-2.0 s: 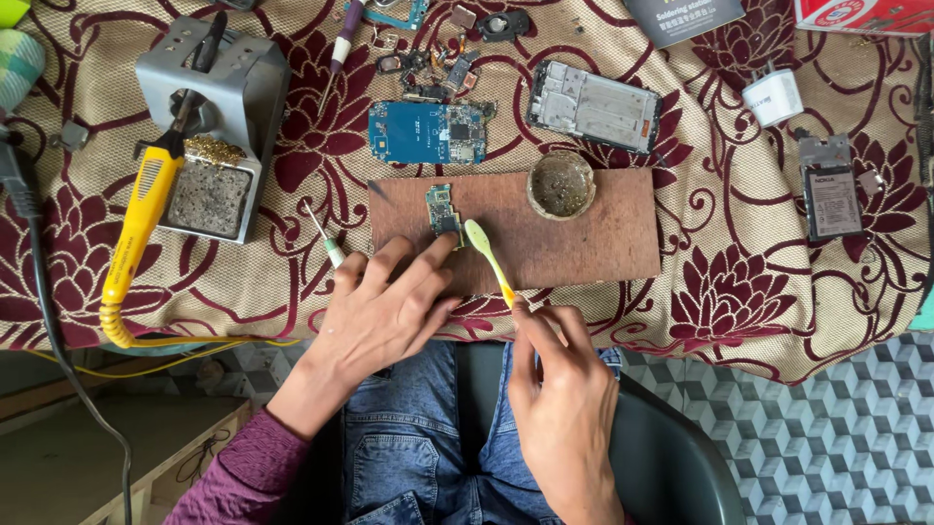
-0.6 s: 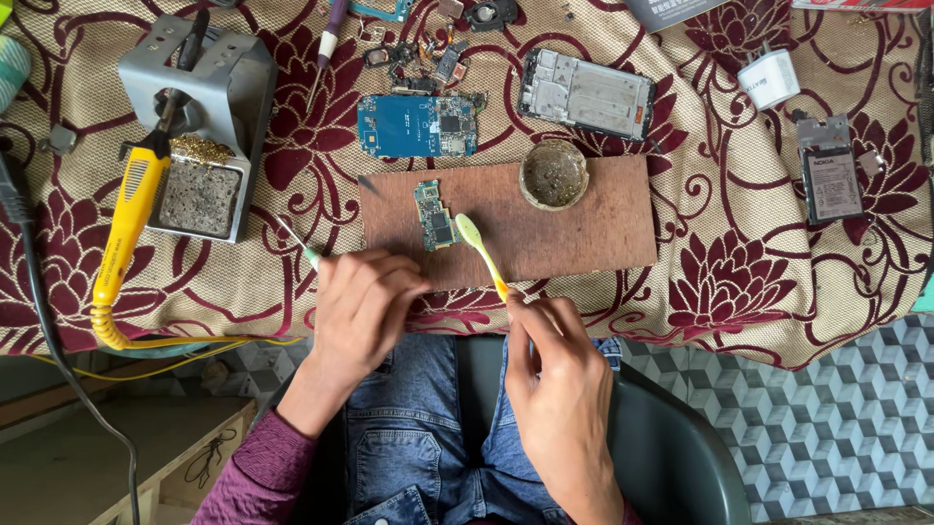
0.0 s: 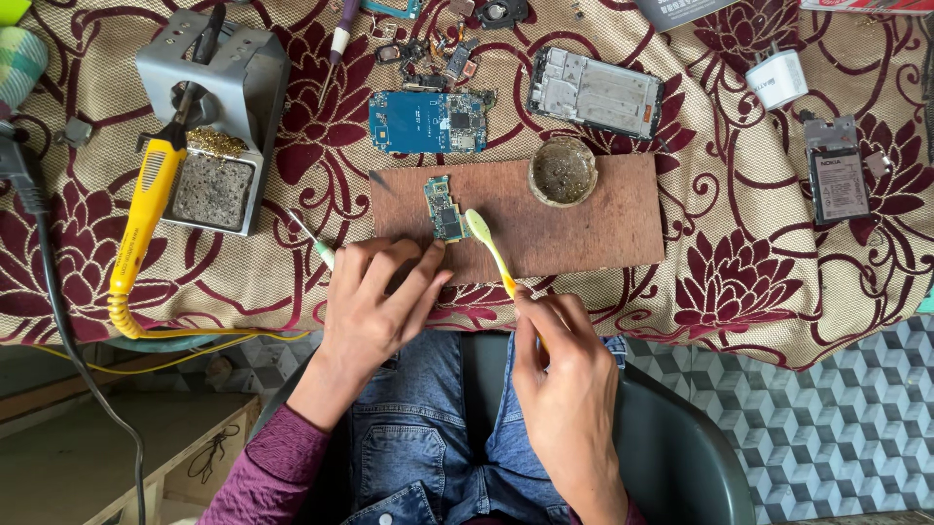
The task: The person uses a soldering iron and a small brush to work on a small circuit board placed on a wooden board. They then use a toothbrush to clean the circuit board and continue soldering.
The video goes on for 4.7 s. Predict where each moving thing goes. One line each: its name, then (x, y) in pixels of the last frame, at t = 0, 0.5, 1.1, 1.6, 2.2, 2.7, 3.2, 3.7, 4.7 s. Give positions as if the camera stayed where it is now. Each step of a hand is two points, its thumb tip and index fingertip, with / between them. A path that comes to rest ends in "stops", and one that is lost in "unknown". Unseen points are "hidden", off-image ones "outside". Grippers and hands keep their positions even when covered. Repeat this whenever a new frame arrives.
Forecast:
yellow and green toothbrush: (504, 270) (505, 271) (503, 272) (522, 269) (502, 284) (488, 258) (499, 261) (498, 283) (499, 258)
left hand: (441, 274)/(440, 244) (435, 268)/(437, 245) (464, 254)/(411, 144) (457, 256)/(410, 143) (456, 255)/(409, 138) (453, 255)/(399, 134) stops
right hand: (521, 319)/(520, 292) (522, 320)/(521, 293) (522, 320)/(518, 292) (544, 321)/(542, 289) (520, 334)/(516, 296) (506, 324)/(506, 285) (513, 326)/(512, 285) (510, 336)/(508, 297) (520, 327)/(519, 288)

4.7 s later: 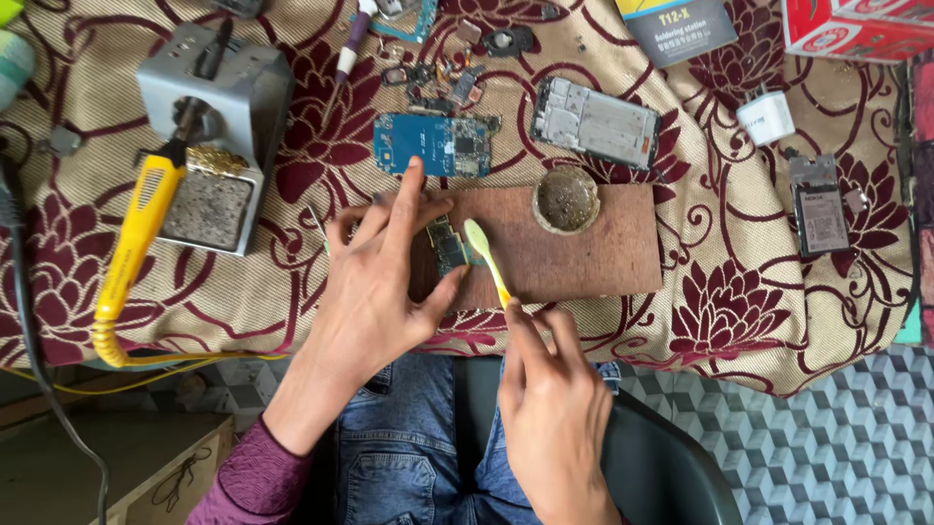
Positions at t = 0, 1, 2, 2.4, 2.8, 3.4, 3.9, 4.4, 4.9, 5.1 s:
yellow and green toothbrush: (499, 283) (553, 334) (506, 302) (514, 322) (509, 324) (510, 336) (506, 300) (503, 294) (501, 300) (508, 320)
small dark green circuit board: (450, 248) (472, 260) (477, 276) (476, 277) (476, 276) (473, 271) (474, 255) (471, 248) (470, 233) (477, 241)
left hand: (460, 276)/(408, 156) (460, 285)/(433, 235) (443, 279)/(449, 242) (442, 277)/(455, 230) (441, 278)/(446, 232) (444, 278)/(456, 237) (440, 299)/(460, 268) (428, 309)/(462, 256) (436, 310)/(463, 256) (438, 306)/(462, 254)
right hand: (519, 353)/(519, 314) (573, 388)/(576, 354) (530, 350)/(526, 317) (534, 375)/(530, 339) (529, 375)/(524, 339) (530, 382)/(527, 350) (530, 355)/(525, 319) (522, 351)/(518, 315) (518, 371)/(515, 334) (521, 376)/(518, 336)

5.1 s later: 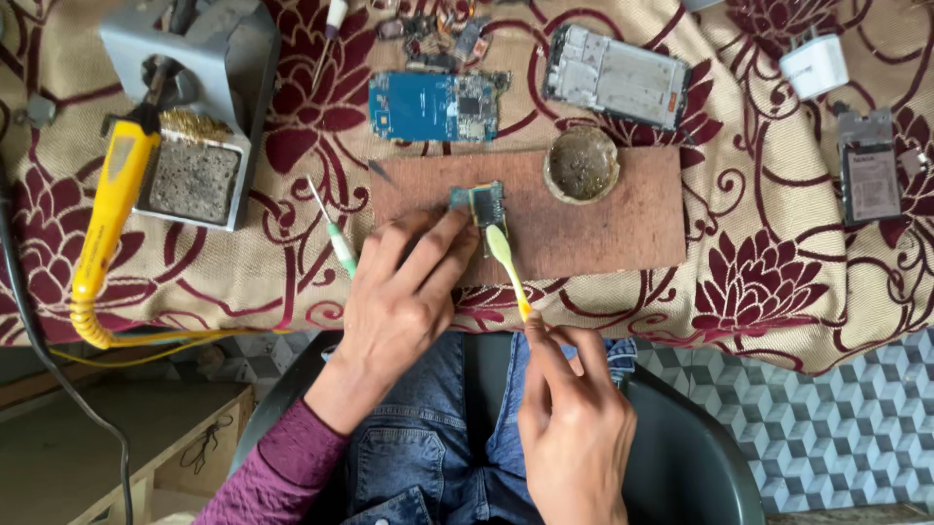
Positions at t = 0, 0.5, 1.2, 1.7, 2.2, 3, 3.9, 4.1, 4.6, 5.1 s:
yellow and green toothbrush: (520, 295) (529, 302) (531, 312) (543, 321) (542, 286) (528, 275) (531, 318) (518, 257) (526, 259) (535, 289)
small dark green circuit board: (486, 210) (492, 221) (494, 227) stops
left hand: (444, 280)/(469, 224) (457, 226)/(452, 155) (466, 236)/(477, 181) (464, 237)/(475, 183) (466, 235)/(479, 189) (466, 237)/(477, 201) (468, 232)/(476, 199) (468, 233)/(474, 199) (466, 235)/(471, 204) (466, 236)/(470, 207)
right hand: (533, 353)/(529, 312) (548, 360)/(544, 322) (549, 367)/(543, 327) (555, 365)/(552, 330) (558, 344)/(552, 305) (551, 338)/(544, 302) (549, 370)/(543, 332) (539, 330)/(533, 291) (550, 331)/(542, 290) (549, 344)/(547, 309)

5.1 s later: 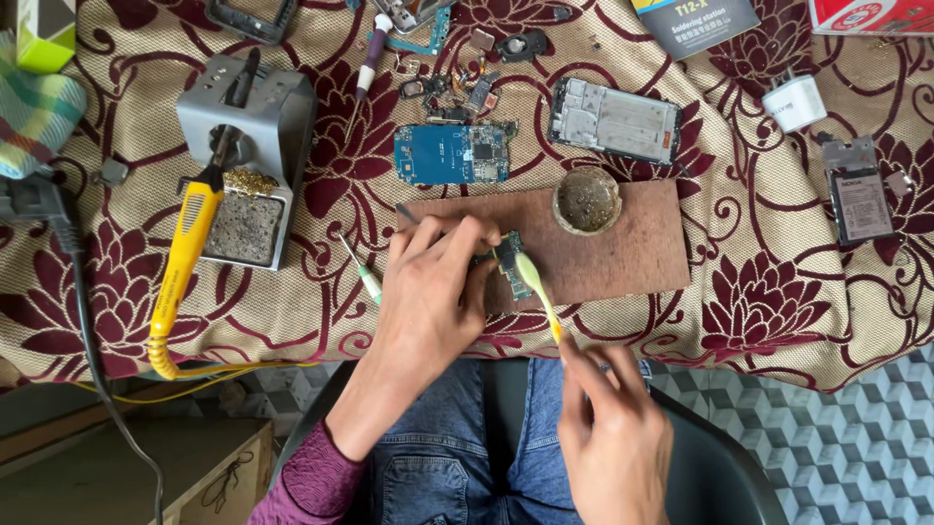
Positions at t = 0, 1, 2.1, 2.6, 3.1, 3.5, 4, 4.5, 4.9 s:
yellow and green toothbrush: (552, 315) (540, 299) (601, 342) (546, 334) (540, 331) (536, 341) (541, 331) (536, 320) (540, 314)
small dark green circuit board: (509, 262) (509, 270) (515, 267) (491, 282) (486, 288) (494, 289) stops
small green and white screwdriver: (363, 271) (363, 271) (351, 290) stops
left hand: (486, 268)/(490, 241) (484, 265)/(486, 241) (490, 295)/(509, 265) (497, 304)/(483, 237) (503, 317)/(476, 246) (505, 315)/(486, 238) (507, 312)/(490, 244) (502, 312)/(495, 254) (502, 309)/(498, 267)
right hand: (567, 367)/(563, 334) (556, 357)/(553, 320) (609, 381)/(617, 353) (567, 382)/(568, 348) (559, 380)/(557, 348) (552, 392)/(552, 355) (559, 390)/(556, 353) (545, 389)/(540, 337) (546, 385)/(542, 334)

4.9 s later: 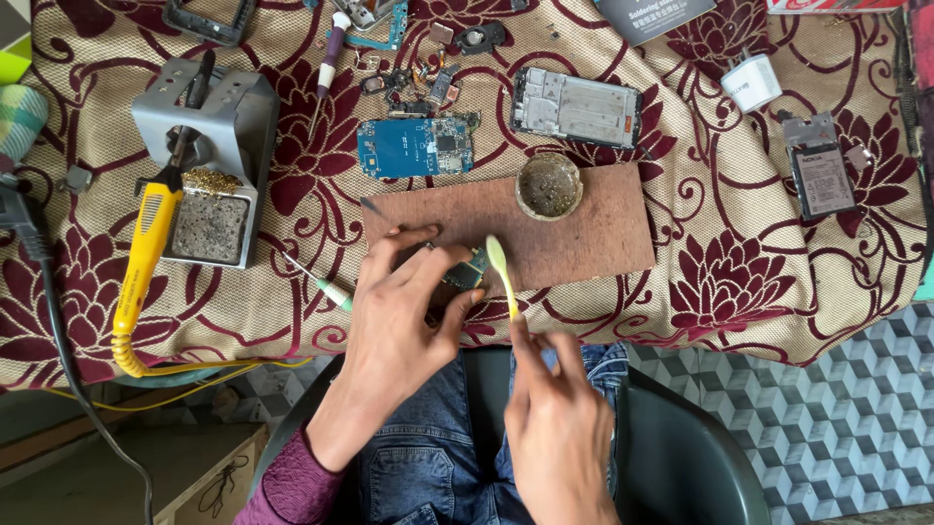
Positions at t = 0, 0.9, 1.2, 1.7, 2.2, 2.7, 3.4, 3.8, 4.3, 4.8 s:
yellow and green toothbrush: (512, 299) (503, 299) (506, 281) (525, 327) (508, 318) (494, 322) (482, 295) (506, 314) (518, 318) (507, 305)
small dark green circuit board: (463, 273) (462, 274) (464, 273) (456, 271) (466, 259) (471, 259) (473, 257) (471, 254) (473, 257) (466, 248)
left hand: (473, 295)/(465, 254) (471, 293)/(464, 262) (470, 297)/(462, 266) (450, 295)/(450, 235) (456, 279)/(450, 231) (452, 277)/(451, 232) (452, 276)/(454, 238) (454, 278)/(451, 263) stops
right hand: (521, 369)/(515, 319) (515, 366)/(508, 317) (515, 343)/(513, 300) (539, 373)/(535, 335) (522, 377)/(517, 332) (507, 379)/(498, 330) (495, 366)/(491, 322) (517, 366)/(514, 327) (523, 382)/(519, 336) (516, 383)/(511, 328)

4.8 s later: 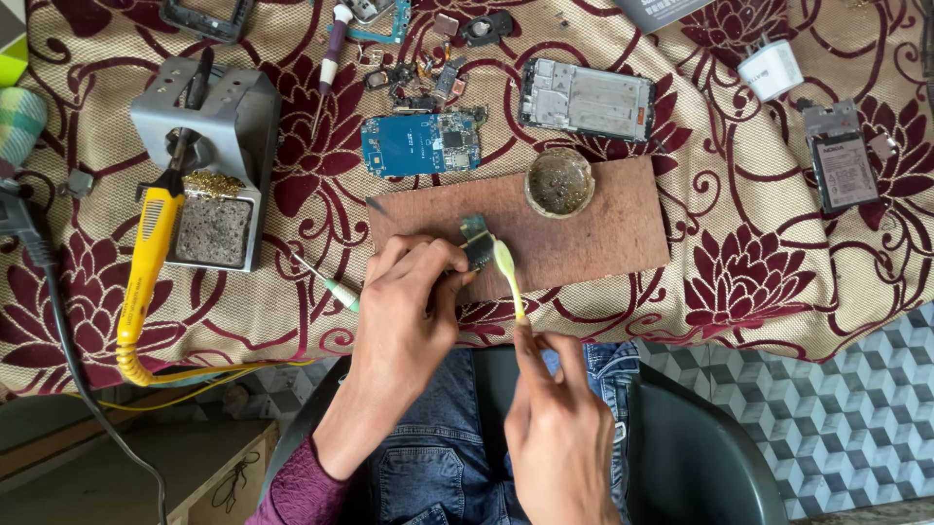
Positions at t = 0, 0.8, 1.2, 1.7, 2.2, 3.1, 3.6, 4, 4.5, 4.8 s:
yellow and green toothbrush: (518, 303) (505, 298) (507, 293) (513, 276) (552, 333) (512, 304) (527, 323) (530, 336) (532, 331) (517, 300)
small dark green circuit board: (476, 246) (481, 246) (480, 248) (481, 248) (475, 240) (486, 261) (480, 261) (484, 265) stops
left hand: (459, 278)/(459, 268) (458, 279)/(460, 271) (456, 280)/(459, 270) (454, 278)/(459, 272) (461, 277)/(460, 254) (463, 284)/(468, 259) (458, 278)/(467, 267) (456, 279)/(469, 267) (464, 273)/(447, 246) (463, 275)/(454, 254)
right hand: (528, 383)/(523, 327) (514, 368)/(508, 310) (520, 361)/(512, 307) (526, 346)/(518, 288) (569, 386)/(564, 346) (532, 366)/(521, 319) (553, 380)/(534, 331) (559, 389)/(540, 345) (557, 387)/(541, 343) (547, 364)/(533, 321)

